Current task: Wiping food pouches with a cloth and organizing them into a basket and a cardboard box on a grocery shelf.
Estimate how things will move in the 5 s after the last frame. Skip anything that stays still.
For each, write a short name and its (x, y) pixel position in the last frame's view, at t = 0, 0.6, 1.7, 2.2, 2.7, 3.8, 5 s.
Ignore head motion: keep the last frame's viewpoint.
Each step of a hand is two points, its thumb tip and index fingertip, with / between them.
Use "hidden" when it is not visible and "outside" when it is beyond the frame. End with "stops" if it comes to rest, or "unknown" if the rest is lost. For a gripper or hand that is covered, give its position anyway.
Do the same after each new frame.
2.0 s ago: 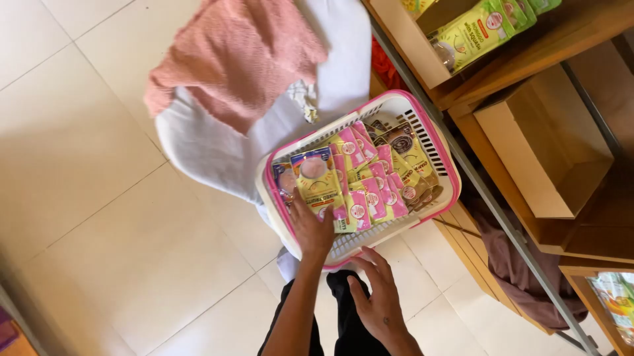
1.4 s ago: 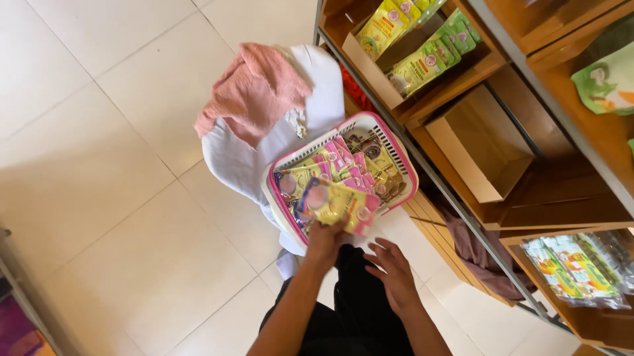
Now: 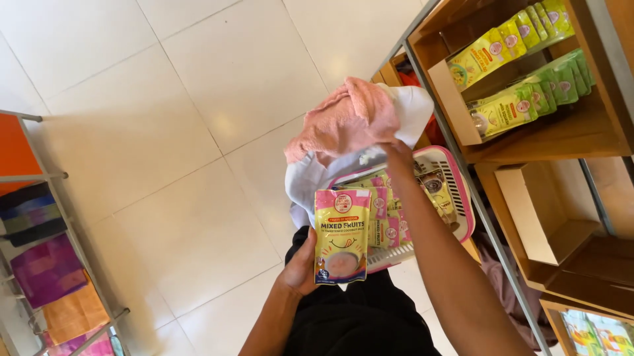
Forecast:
pink and yellow Mixed Fruits pouch: (342, 236) (368, 184) (446, 249) (459, 236) (413, 226) (428, 241) (413, 252)
white wiping cloth: (372, 155) (504, 128) hidden (493, 286) (481, 280) (495, 212) (498, 217)
left hand: (312, 230)/(346, 229) (347, 169)/(379, 177) (431, 215)/(465, 246) (448, 248)/(464, 250) (396, 202)/(428, 218) (415, 209)/(436, 231) (402, 206)/(437, 215)
right hand: (384, 143)/(383, 140) (607, 135)/(592, 143) unknown

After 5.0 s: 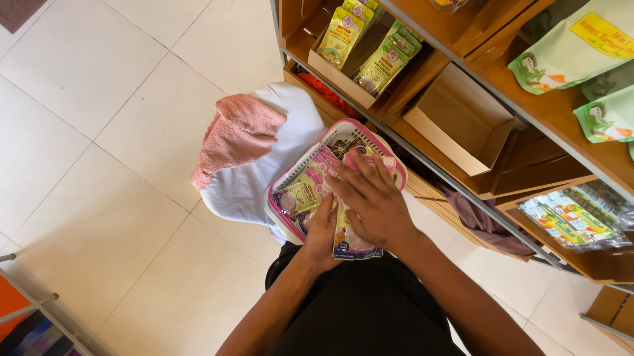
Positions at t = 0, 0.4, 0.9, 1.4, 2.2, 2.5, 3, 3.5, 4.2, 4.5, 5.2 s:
pink and yellow Mixed Fruits pouch: (357, 222) (364, 216) (375, 213) (362, 188) (348, 195) (357, 206) (360, 213) (356, 185) (377, 215) (408, 202) (459, 157)
white wiping cloth: (381, 164) (384, 142) (419, 195) (381, 226) (369, 155) (410, 144) (357, 156) (335, 191) (401, 232) (432, 230) (477, 176)
left hand: (328, 191)/(361, 184) (345, 201)/(380, 204) (363, 210)/(360, 185) (310, 173)/(369, 163) (302, 180)/(358, 181) (305, 191)/(367, 189) (333, 191)/(376, 197) (327, 186)/(358, 181) (368, 207)/(368, 176) (394, 198)/(384, 161) (444, 143)/(444, 140)
right hand: (350, 205)/(331, 176) (382, 149)/(375, 130) (399, 192)/(405, 175) (385, 233)/(381, 207) (377, 197)/(360, 160) (408, 146)/(401, 121) (360, 179)/(353, 152) (341, 217)/(331, 186) (397, 225)/(399, 203) (421, 215)/(417, 205) (479, 156)/(476, 150)

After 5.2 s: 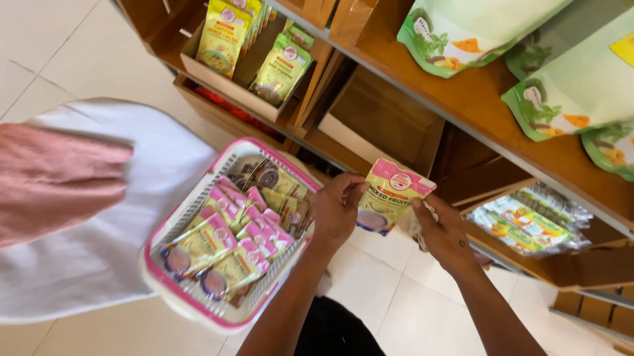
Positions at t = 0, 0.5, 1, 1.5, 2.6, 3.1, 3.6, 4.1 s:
pink and yellow Mixed Fruits pouch: (390, 198) (414, 150) (440, 130) (443, 111) (437, 108) (427, 144) stops
white wiping cloth: (416, 227) (434, 173) (454, 153) (454, 133) hidden (353, 192) (303, 224) (295, 223)
left hand: (365, 184)/(364, 179) (394, 142)/(394, 140) (419, 128)/(424, 123) (407, 164)/(397, 158) (387, 186)/(398, 171) (338, 225)/(342, 212) (278, 242)/(273, 236) (259, 269)/(255, 240)
right hand: (414, 200)/(411, 187) (435, 156)/(431, 150) (467, 134)/(468, 128) (464, 113)/(462, 108) (461, 112)/(467, 111) (344, 186)/(347, 182) (294, 227)/(294, 221) (286, 226)/(287, 221)

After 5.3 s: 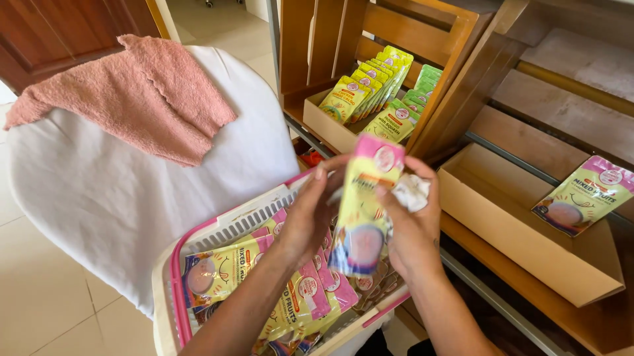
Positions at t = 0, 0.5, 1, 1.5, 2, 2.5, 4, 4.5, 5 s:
pink and yellow Mixed Fruits pouch: (366, 206) (337, 182) (357, 219) (346, 190) (322, 181) (312, 168) (352, 194) (343, 194) (350, 188)
white wiping cloth: (410, 193) (332, 228) (388, 153) (329, 212) (311, 240) (371, 239) (348, 229) (359, 187) (363, 185)
left hand: (325, 169)/(350, 162) (299, 181)/(348, 180) (328, 211)/(365, 214) (296, 188)/(336, 194) (301, 188)/(328, 170) (302, 178)/(307, 154) (300, 191)/(349, 175) (290, 184)/(344, 163) (288, 184)/(343, 158)
right hand: (381, 189)/(404, 161) (311, 267)/(338, 205) (371, 162)/(393, 118) (305, 261)/(314, 204) (284, 277)/(291, 223) (361, 223)/(372, 194) (331, 264)/(324, 193) (330, 223)/(342, 152) (341, 208)/(355, 141)

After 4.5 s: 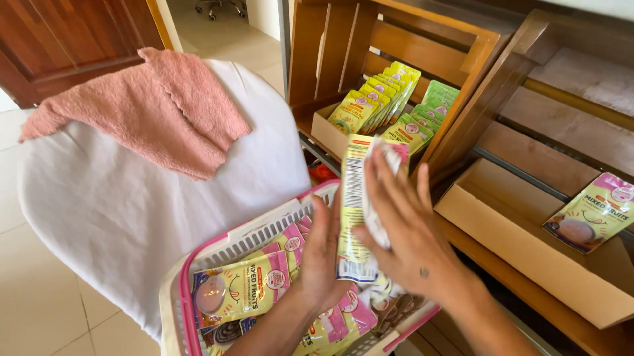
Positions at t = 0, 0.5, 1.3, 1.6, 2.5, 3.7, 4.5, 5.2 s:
pink and yellow Mixed Fruits pouch: (365, 210) (378, 203) (573, 213) outside (609, 210) (572, 222) stops
pink and yellow Mixed Fruits pouch: (319, 333) (319, 333) (319, 333) (319, 333) (319, 333) (319, 333) (303, 317) (361, 250)
white wiping cloth: (377, 203) (383, 201) (581, 294) outside (605, 257) (428, 207) (332, 254) (401, 182)
left hand: (309, 198)/(360, 177) (309, 198)/(360, 172) (534, 224)/(525, 173) (613, 199)/(623, 159) (581, 225)/(580, 201) (412, 181)/(412, 161) (312, 339)/(311, 268) (338, 202)/(358, 195)
right hand: (347, 237)/(361, 167) (360, 223)/(376, 157) (587, 259)/(599, 246) outside (609, 219)/(625, 223) (437, 193)/(428, 160) (335, 272)/(321, 240) (401, 188)/(402, 156)

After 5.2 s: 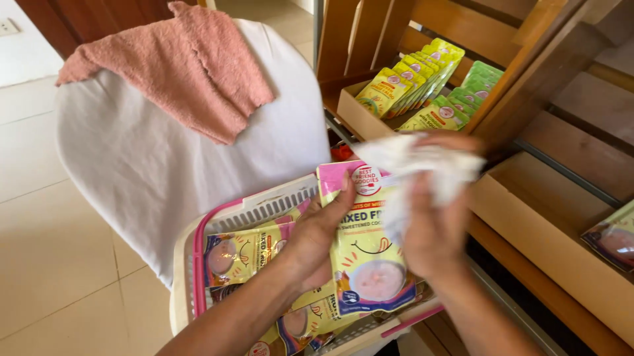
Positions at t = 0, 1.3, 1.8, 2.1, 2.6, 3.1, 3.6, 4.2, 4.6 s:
pink and yellow Mixed Fruits pouch: (367, 237) (334, 218) (310, 179) (375, 151) (333, 139) (369, 172) (365, 177) outside outside
white wiping cloth: (416, 173) (361, 226) (338, 222) (444, 136) (321, 194) (343, 199) (384, 184) (617, 247) outside
left hand: (350, 186)/(372, 183) (290, 145)/(339, 117) (257, 132)/(300, 120) (311, 145)/(345, 149) (276, 147)/(330, 129) (290, 153)/(359, 151) (288, 142)/(350, 132) (595, 203)/(615, 131) (624, 216)/outside
right hand: (414, 178)/(421, 146) (330, 216)/(335, 152) (336, 223)/(326, 198) (435, 111)/(463, 90) (310, 196)/(322, 136) (335, 206)/(346, 138) (387, 214)/(381, 177) (629, 219)/outside outside

